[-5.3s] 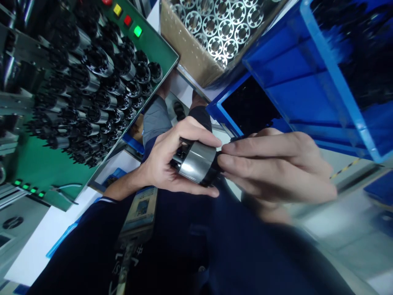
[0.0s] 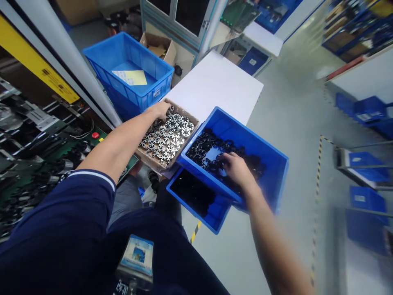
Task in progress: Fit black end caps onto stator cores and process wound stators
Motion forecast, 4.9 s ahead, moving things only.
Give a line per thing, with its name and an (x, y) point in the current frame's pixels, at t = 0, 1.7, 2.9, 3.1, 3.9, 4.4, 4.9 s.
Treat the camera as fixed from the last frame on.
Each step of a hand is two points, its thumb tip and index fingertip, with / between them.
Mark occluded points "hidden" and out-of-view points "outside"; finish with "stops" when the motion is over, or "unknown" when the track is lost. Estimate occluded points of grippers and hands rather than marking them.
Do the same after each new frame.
steel stator core: hidden (74, 286) (109, 224) (119, 216) (129, 235) (134, 220) (129, 216)
steel stator core: hidden outside (108, 248) (118, 241) (130, 259) (131, 240) (128, 235)
black plastic end cap: hidden (89, 287) (115, 220) (126, 213) hidden hidden hidden
black plastic end cap: hidden outside (113, 251) (119, 247) hidden hidden hidden
right hand: (227, 164)/(218, 160) (95, 292)/outside (113, 261)/(108, 251) (110, 263)/(109, 249) (131, 254)/(143, 229) (186, 199)/(193, 193) (195, 200)/(201, 194)

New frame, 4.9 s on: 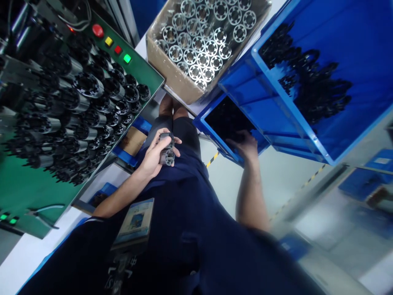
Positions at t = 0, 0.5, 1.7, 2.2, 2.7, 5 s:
steel stator core: (165, 141) (171, 141) (182, 155) (182, 155) (160, 141) (74, 126)
steel stator core: (167, 157) (172, 159) (179, 179) (177, 179) (169, 166) hidden
black plastic end cap: hidden (246, 140) (193, 159) (191, 159) (169, 140) (71, 122)
black plastic end cap: hidden hidden hidden (219, 172) (207, 156) hidden
left hand: (171, 131)/(168, 132) (175, 130)/(176, 133) (180, 144)/(197, 136) (183, 148)/(204, 145) (169, 126)/(175, 130) (87, 119)/(63, 115)
right hand: (226, 138)/(233, 133) (233, 134)/(238, 133) (194, 156)/(196, 151) (192, 153)/(189, 153) (195, 170)/(196, 145) unknown

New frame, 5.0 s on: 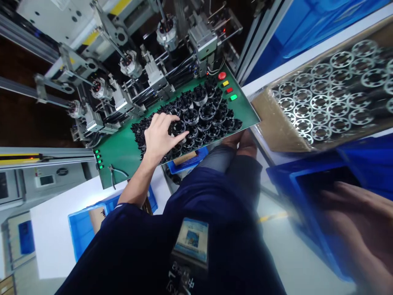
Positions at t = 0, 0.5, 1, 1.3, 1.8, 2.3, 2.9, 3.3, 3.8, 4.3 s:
steel stator core: hidden hidden hidden hidden hidden (312, 131) (239, 244) (243, 220) (238, 204) hidden
steel stator core: hidden hidden hidden hidden hidden (290, 153) (228, 276) (236, 250) (235, 234) (241, 209)
black plastic end cap: hidden hidden hidden hidden hidden outside (258, 264) (263, 236) (256, 217) hidden
black plastic end cap: hidden hidden hidden hidden hidden hidden outside (323, 291) (292, 241) (296, 236)
left hand: (190, 130)/(177, 121) (192, 135)/(175, 116) (234, 126)/(229, 113) (363, 94)/outside outside (327, 105)/(323, 120) (232, 244)/(279, 227) (245, 223)/(281, 204) (251, 216)/(285, 203) (262, 237)/(301, 187)

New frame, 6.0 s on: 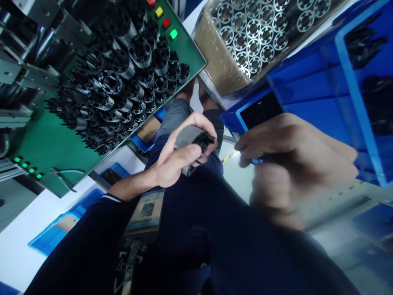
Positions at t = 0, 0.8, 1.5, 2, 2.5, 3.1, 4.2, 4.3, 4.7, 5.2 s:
steel stator core: (189, 139) (180, 115) (186, 122) (190, 146) (181, 132) (189, 134) (203, 141) (205, 142) (208, 146) (194, 128)
steel stator core: (188, 167) (185, 143) (208, 145) (188, 165) (181, 148) (188, 151) (199, 165) (201, 167) (200, 169) (201, 154)
black plastic end cap: (203, 144) (190, 113) (191, 111) hidden hidden hidden hidden hidden hidden hidden
black plastic end cap: hidden (197, 145) (213, 133) hidden hidden hidden hidden hidden hidden hidden
black plastic end cap: hidden hidden hidden hidden hidden (267, 136) (219, 144) (218, 146) (219, 153) (207, 129)
black plastic end cap: hidden hidden hidden hidden hidden hidden (243, 154) (245, 158) (248, 162) (259, 154)
left hand: (201, 141)/(211, 137) (163, 91)/(194, 104) (180, 104)/(189, 103) (191, 131)/(200, 143) (176, 116)/(187, 127) (192, 118)/(196, 129) unknown
right hand: (245, 161)/(236, 158) (191, 162)/(196, 132) (198, 162)/(221, 137) (232, 134)/(226, 133) (244, 125)/(249, 121) (258, 133)/(258, 130) (203, 163)/(229, 130) (204, 164)/(221, 139) (208, 164)/(218, 148) (234, 154)/(241, 133)

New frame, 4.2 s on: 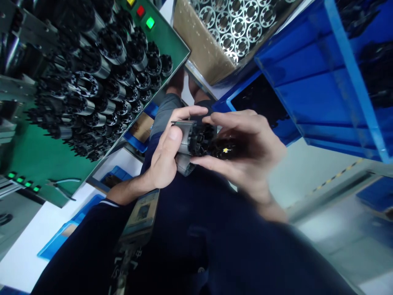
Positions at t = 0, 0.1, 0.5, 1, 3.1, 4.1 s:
steel stator core: (186, 137) (188, 138) (192, 142) (173, 124) (169, 118) (169, 109)
steel stator core: (185, 163) (186, 165) (186, 167) (184, 151) (174, 146) (173, 135)
black plastic end cap: (200, 138) (201, 141) (203, 148) (186, 124) (178, 115) (177, 104)
black plastic end cap: (226, 147) (229, 151) (233, 155) (245, 145) (184, 145) (179, 132)
right hand: (189, 161)/(207, 123) (190, 162)/(200, 134) (194, 161)/(200, 143) (220, 147)/(224, 123) (181, 166)/(172, 138) (187, 144)/(169, 137)

